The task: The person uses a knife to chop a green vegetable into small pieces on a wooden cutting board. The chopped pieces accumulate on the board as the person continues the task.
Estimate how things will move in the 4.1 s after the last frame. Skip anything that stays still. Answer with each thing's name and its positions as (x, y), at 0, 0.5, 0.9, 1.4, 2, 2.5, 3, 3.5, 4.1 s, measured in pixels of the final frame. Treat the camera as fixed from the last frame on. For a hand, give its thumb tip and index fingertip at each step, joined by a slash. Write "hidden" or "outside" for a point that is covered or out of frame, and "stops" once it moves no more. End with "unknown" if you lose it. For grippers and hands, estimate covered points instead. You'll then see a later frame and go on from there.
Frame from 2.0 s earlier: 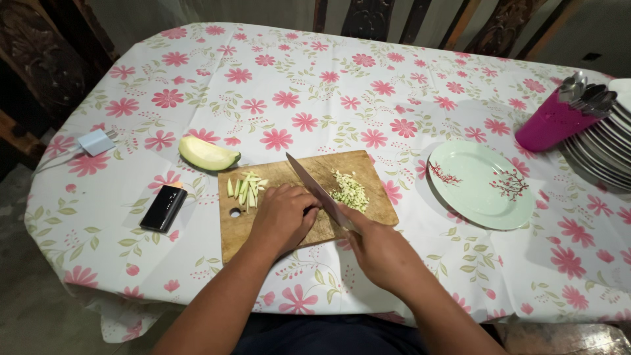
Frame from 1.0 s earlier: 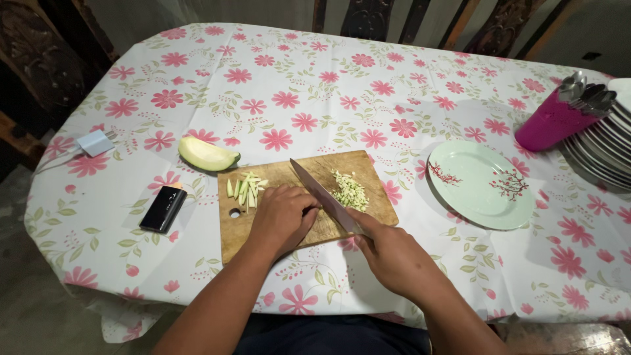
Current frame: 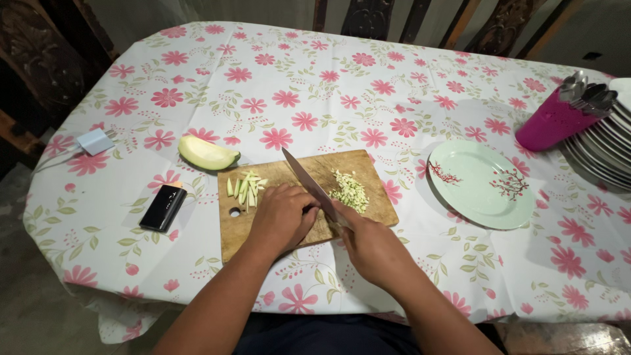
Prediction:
large kitchen knife: (317, 191) (329, 199) (326, 199) stops
right hand: (342, 231)/(335, 199) (359, 237)/(352, 208) (354, 238)/(346, 204) (345, 232)/(341, 202) (356, 237)/(347, 205) (355, 238)/(346, 205) (350, 236)/(344, 204) (347, 237)/(342, 205) (352, 235)/(344, 203)

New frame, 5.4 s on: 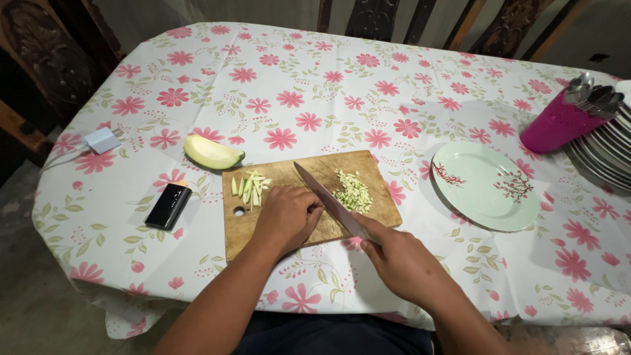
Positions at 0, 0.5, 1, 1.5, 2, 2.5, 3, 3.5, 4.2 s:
right hand: (358, 242)/(351, 207) (347, 239)/(345, 204) (364, 240)/(358, 212) (357, 243)/(352, 209) (350, 231)/(344, 199) (365, 237)/(360, 207) (361, 242)/(356, 210) (348, 235)/(344, 201) (361, 238)/(353, 203)

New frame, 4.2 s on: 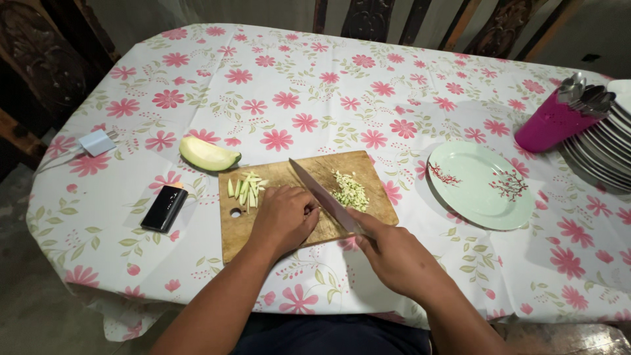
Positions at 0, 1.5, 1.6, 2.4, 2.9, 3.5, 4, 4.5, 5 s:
large kitchen knife: (327, 200) (328, 199) (326, 202) (317, 191) (323, 197) (326, 198) (322, 194) (328, 193) (318, 193)
left hand: (317, 212)/(313, 209) (319, 213)/(313, 212) (320, 214)/(312, 213) (319, 213)/(316, 211) (312, 208)/(308, 204) (300, 200)/(295, 195) (319, 211)/(316, 208) stops
right hand: (357, 239)/(349, 203) (358, 239)/(350, 206) (354, 241)/(346, 206) (341, 236)/(340, 205) (348, 238)/(344, 206) (352, 236)/(348, 208) (343, 233)/(345, 205) (353, 231)/(353, 202) (343, 236)/(341, 205)

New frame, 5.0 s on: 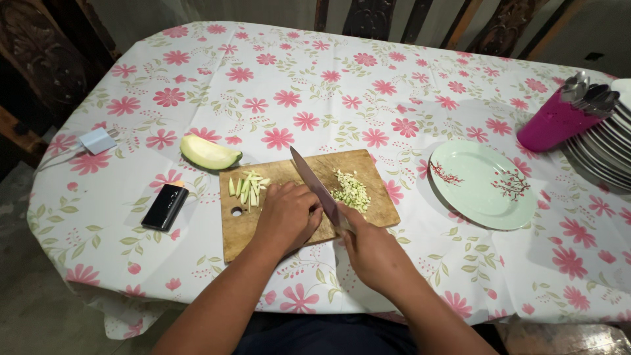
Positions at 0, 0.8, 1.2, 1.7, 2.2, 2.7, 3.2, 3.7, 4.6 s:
large kitchen knife: (320, 192) (326, 195) (320, 192) (329, 197) (322, 196) (330, 197) (330, 195) (336, 188) (326, 191)
thin green vegetable strip: hidden hidden hidden hidden hidden hidden (302, 194) (319, 203) (324, 209)
left hand: (320, 210)/(318, 207) (321, 211)/(317, 208) (322, 210)/(320, 208) (320, 212)/(316, 209) (321, 211)/(316, 212) (319, 207)/(309, 199) (295, 196)/(295, 192) (314, 203)/(309, 199) (318, 213)/(313, 212)
right hand: (345, 235)/(343, 204) (350, 235)/(348, 205) (344, 233)/(342, 206) (353, 234)/(350, 207) (343, 238)/(344, 208) (356, 238)/(353, 208) (353, 234)/(351, 206) (361, 228)/(361, 200) (349, 227)/(348, 205)

